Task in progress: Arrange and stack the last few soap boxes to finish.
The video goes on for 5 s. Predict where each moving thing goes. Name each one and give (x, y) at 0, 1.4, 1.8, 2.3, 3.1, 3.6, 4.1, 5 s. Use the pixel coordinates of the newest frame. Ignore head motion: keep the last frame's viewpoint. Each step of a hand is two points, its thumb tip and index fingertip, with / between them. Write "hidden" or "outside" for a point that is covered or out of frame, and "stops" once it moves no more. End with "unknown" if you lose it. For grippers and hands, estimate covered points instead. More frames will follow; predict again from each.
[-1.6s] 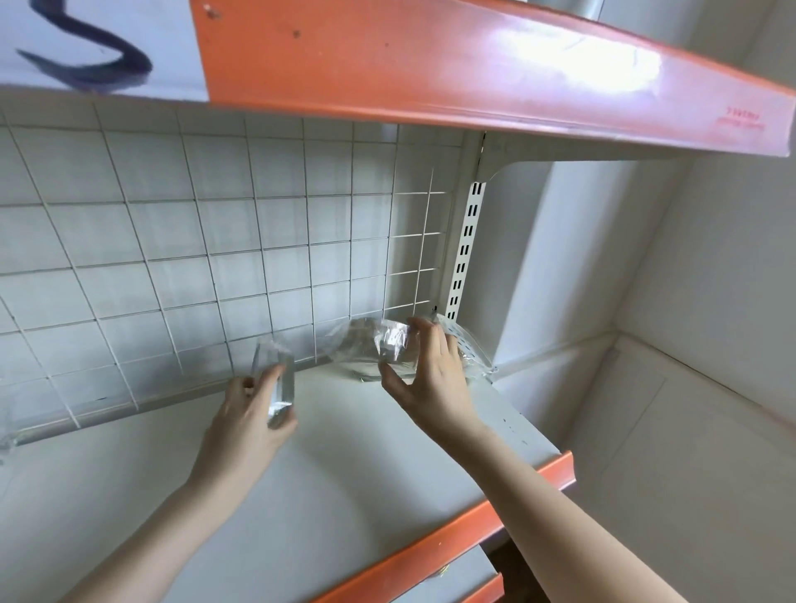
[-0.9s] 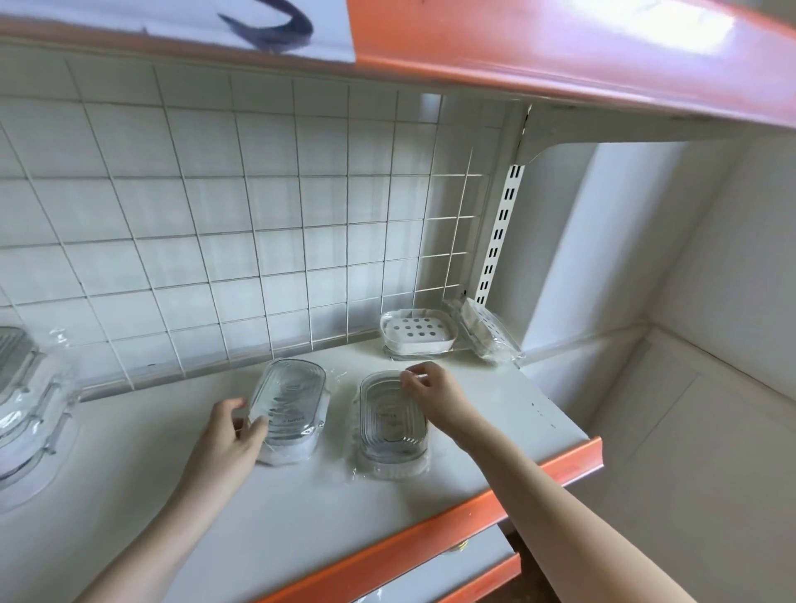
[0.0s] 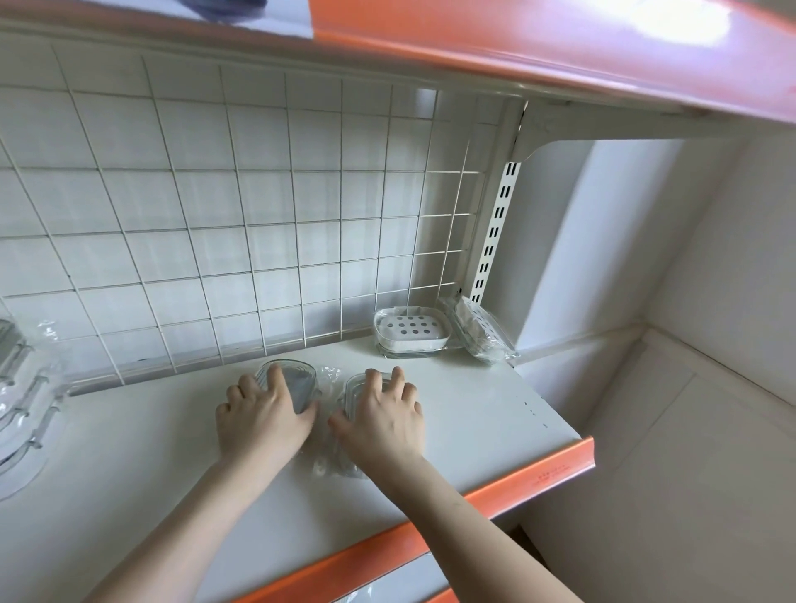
clear wrapped soap box: (284, 400) outside outside outside outside outside outside outside
clear wrapped soap box: (371, 416) (26, 554) outside outside stops
left hand: (318, 402)/(270, 372) outside outside outside outside outside outside outside
right hand: (336, 406)/(372, 375) (64, 519)/(131, 438) (29, 516)/(91, 457) outside outside outside outside (37, 416)/(66, 379)

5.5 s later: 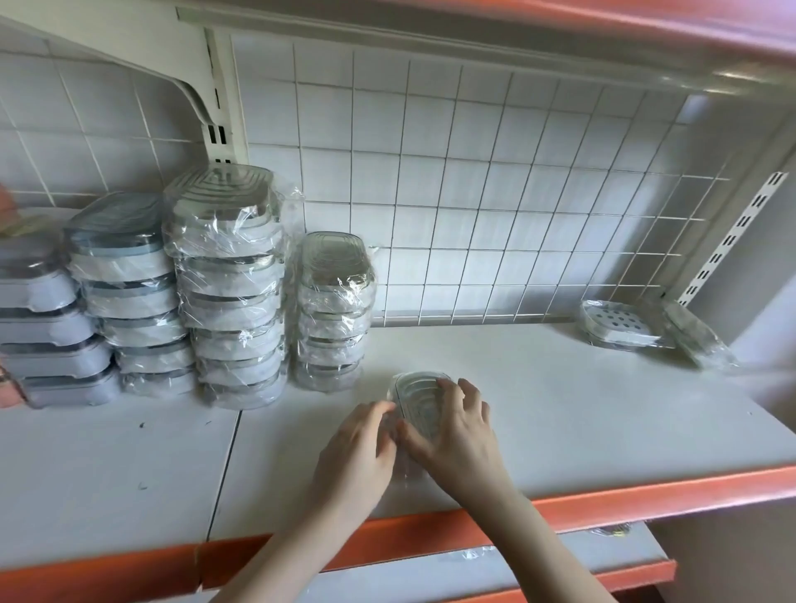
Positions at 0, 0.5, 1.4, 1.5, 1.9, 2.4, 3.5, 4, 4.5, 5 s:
clear wrapped soap box: (425, 416) (427, 418) (352, 445) (342, 453) (303, 405) (332, 340) (344, 238) (336, 233) (337, 238) (336, 240)
left hand: (386, 426)/(394, 398) (381, 434)/(394, 403) (337, 372)/(342, 370) (329, 397)/(336, 372) (274, 407)/(283, 368) (326, 365)/(313, 334) (323, 260)/(300, 222) (317, 309)/(307, 266) (329, 322)/(308, 269) (332, 337)/(332, 300)
right hand: (397, 424)/(435, 380) (388, 430)/(434, 386) (381, 476)/(359, 380) (373, 486)/(346, 382) (382, 384)/(388, 356) (315, 407)/(392, 295) (360, 249)/(364, 226) (349, 241)/(358, 228) (353, 247)/(367, 238) (386, 258)/(392, 252)

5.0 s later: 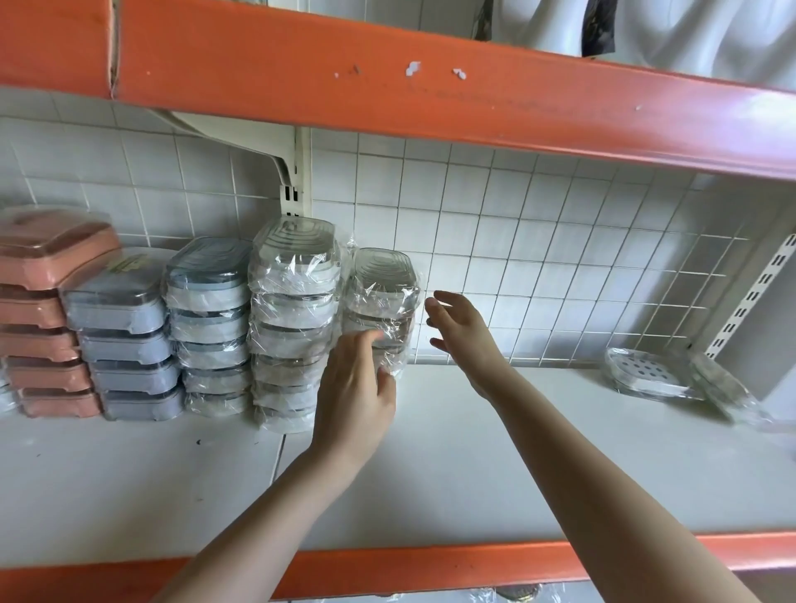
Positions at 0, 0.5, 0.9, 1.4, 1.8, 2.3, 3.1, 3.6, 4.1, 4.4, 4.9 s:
clear soap box with perforated white base: (647, 374) (647, 374) (647, 374) (647, 374) (647, 374) (647, 374) (622, 368) (626, 374) (635, 372) (643, 394) (617, 388)
clear soap box with perforated white base: (725, 388) (725, 388) (725, 388) (725, 388) (725, 388) (725, 388) (719, 377) (728, 385) (758, 394) (758, 408) (759, 434)
left hand: (380, 367)/(381, 335) (475, 416)/(481, 398) (576, 435)/(576, 418) (717, 452)/(709, 436) (713, 444)/(705, 429) (669, 386)/(668, 372) (670, 410)/(645, 369) (660, 420)/(644, 381) (672, 360)/(652, 366) (685, 399)/(657, 383) (651, 417)/(628, 392)
right hand: (427, 300)/(431, 295) (529, 376)/(524, 371) (648, 425)/(639, 417) (791, 454)/(777, 444) outside/(793, 435) (774, 394)/(779, 393) (715, 387)/(742, 400) (728, 397)/(745, 394) (775, 399)/(792, 381) (785, 387)/(795, 375) (765, 381)/(757, 382)

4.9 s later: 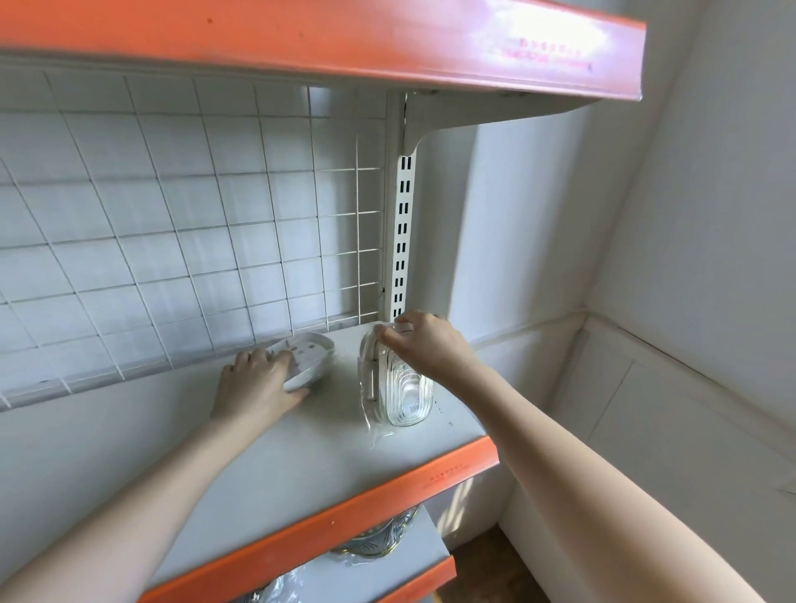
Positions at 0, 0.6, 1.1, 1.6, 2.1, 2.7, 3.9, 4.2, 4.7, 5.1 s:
clear soap box with perforated white base: (290, 362) (288, 393) (292, 404) (299, 399) (284, 409) (115, 468) outside outside outside outside
clear soap box with perforated white base: (397, 377) (400, 411) (402, 408) (400, 397) (392, 401) (263, 419) (35, 506) (30, 505) (48, 502) (48, 502)
left hand: (306, 389)/(288, 366) (262, 373)/(271, 391) (253, 373)/(253, 386) (335, 393)/(290, 363) (317, 408)/(286, 382) (158, 467)/(114, 440) outside outside outside outside
right hand: (377, 325)/(395, 322) (354, 374)/(370, 365) (364, 399)/(381, 364) (366, 412)/(386, 394) (361, 391)/(379, 365) (220, 422)/(243, 382) outside outside outside outside

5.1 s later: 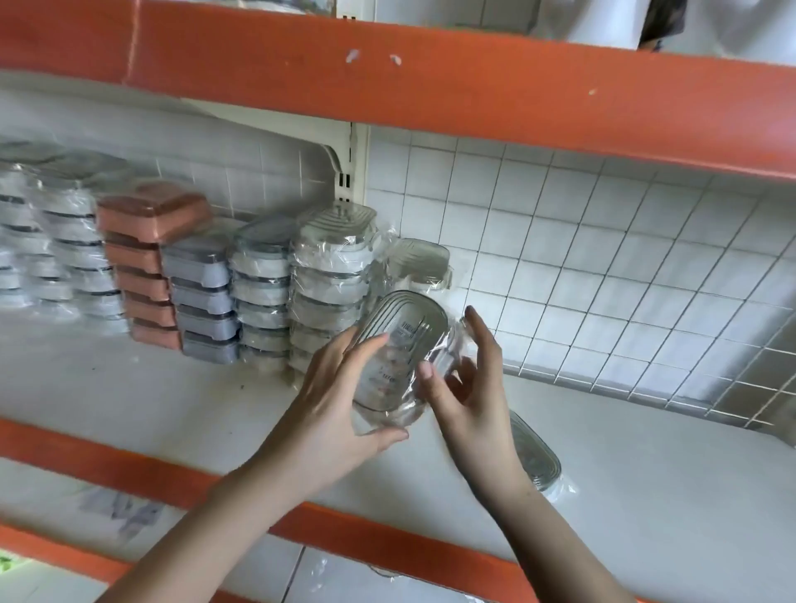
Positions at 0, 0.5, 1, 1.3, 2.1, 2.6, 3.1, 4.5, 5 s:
clear soap box with perforated white base: (400, 356) (431, 258) (424, 241) stops
clear soap box with perforated white base: (529, 456) (529, 456) (529, 456) (529, 456) (506, 453) (499, 453) (381, 429) (199, 390) (259, 297)
left hand: (408, 433)/(391, 335) (419, 283)/(411, 239) (406, 258)/(402, 231) (387, 273)/(400, 251) (455, 448)/(467, 420) (461, 461)/(452, 419) (339, 389)/(333, 403) (130, 396)/(147, 371) (181, 300)/(211, 272)
right hand: (417, 368)/(460, 310) (459, 235)/(462, 238) (421, 256)/(438, 235) (446, 260)/(465, 246) (479, 476)/(530, 443) (493, 484)/(527, 441) (381, 468)/(422, 395) (135, 458)/(251, 346) (208, 357)/(312, 282)

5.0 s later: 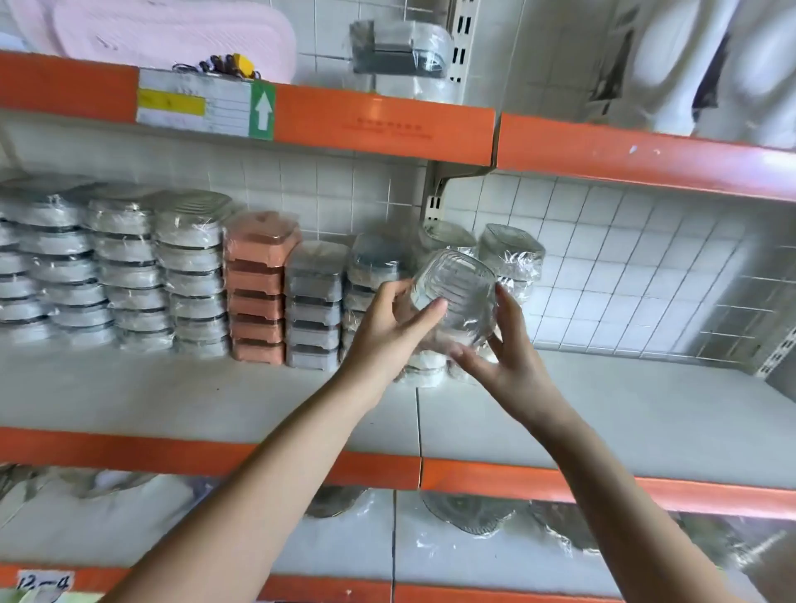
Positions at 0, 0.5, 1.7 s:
clear soap box with perforated white base: (450, 300) (465, 240) (464, 223)
left hand: (454, 302)/(428, 283) (473, 250)/(436, 232) (447, 239)/(430, 216)
right hand: (449, 344)/(489, 285) (491, 250)/(491, 226) (452, 243)/(477, 211)

